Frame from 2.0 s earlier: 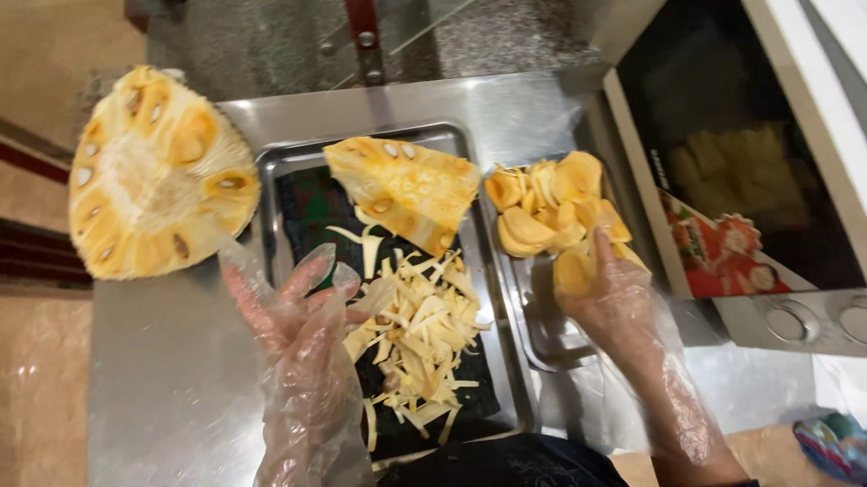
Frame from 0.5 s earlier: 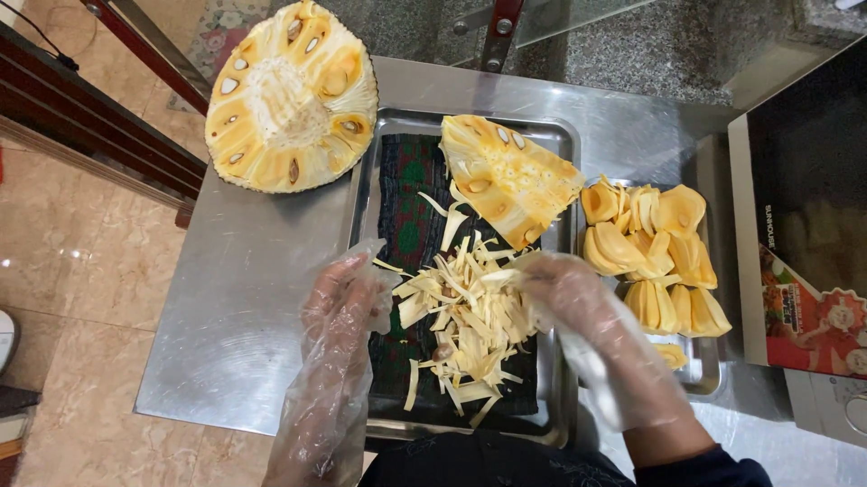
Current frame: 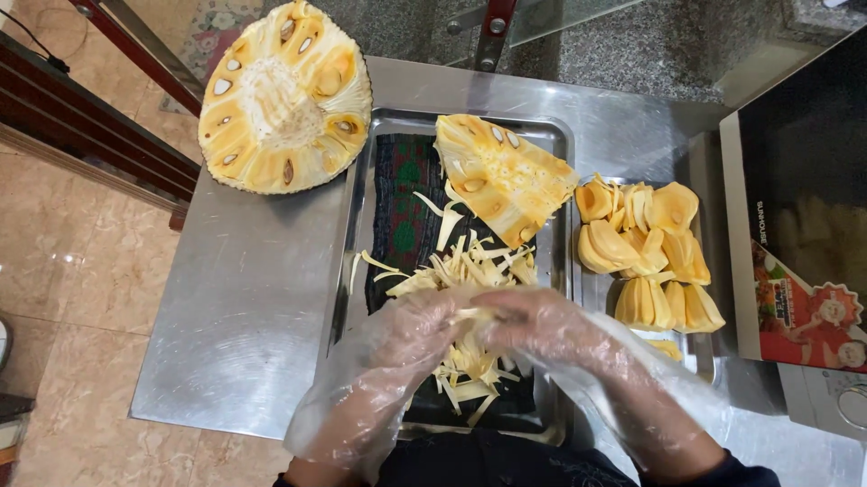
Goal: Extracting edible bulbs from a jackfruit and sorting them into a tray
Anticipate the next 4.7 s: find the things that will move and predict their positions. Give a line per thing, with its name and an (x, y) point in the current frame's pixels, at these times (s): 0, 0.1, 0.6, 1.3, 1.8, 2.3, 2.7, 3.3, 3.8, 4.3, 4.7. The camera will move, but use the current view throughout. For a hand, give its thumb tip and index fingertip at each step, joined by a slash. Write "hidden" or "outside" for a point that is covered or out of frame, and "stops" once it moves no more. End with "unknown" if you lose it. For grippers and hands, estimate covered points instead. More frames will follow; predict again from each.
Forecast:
pale jackfruit fiber strip: hidden hidden hidden (483, 259) (535, 266) (528, 272) (523, 276) (523, 276) hidden hidden hidden
left hand: (442, 334)/(475, 288) (364, 399)/(443, 314) (418, 345)/(414, 310) (421, 316)/(421, 284) (406, 314)/(404, 289) (397, 308)/(397, 309) (409, 316)/(408, 307) (467, 334)/(457, 319) (451, 310)/(448, 307) (494, 311)/(496, 302) (493, 313)/(500, 295)
right hand: (480, 326)/(471, 298) (496, 325)/(487, 289) (494, 276)/(493, 276) (504, 265)/(486, 256) (541, 253)/(519, 261) (491, 277)/(467, 253) (531, 261)/(524, 246) (551, 300)/(549, 290) (548, 309)/(553, 303) (550, 295)/(557, 265) (539, 297)/(538, 269)

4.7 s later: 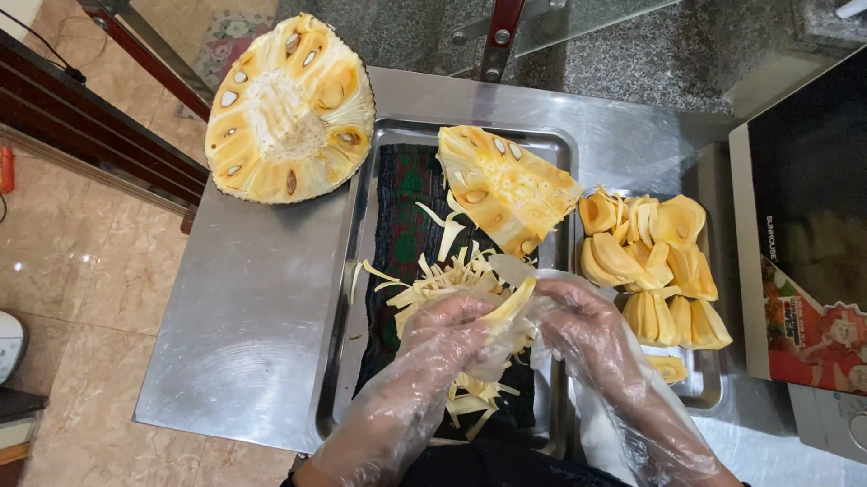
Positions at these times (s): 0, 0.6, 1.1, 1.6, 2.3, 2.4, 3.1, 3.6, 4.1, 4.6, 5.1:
yellow jackfruit piece with pale fibers: (509, 304) (515, 316) (509, 311) (508, 308) (505, 311) (500, 307) (474, 291) (475, 276) (485, 284) (487, 290) (481, 291)
left hand: (493, 326)/(501, 307) (503, 319)/(513, 309) (491, 308)/(494, 315) (493, 308)/(509, 303) (497, 320)/(500, 306) (490, 316)/(490, 299) (473, 298)/(476, 305) (471, 293)/(471, 297) (477, 298)/(479, 297) (482, 299)/(488, 298) (487, 309)/(494, 297)
right hand: (541, 309)/(540, 280) (544, 313)/(536, 294) (539, 290)/(534, 287) (523, 319)/(530, 323) (522, 316)/(513, 309) (528, 312)/(521, 310) (544, 284)/(543, 283) (481, 327)/(491, 296) (510, 301)/(498, 296) (519, 298)/(506, 299) (504, 317)/(496, 303)

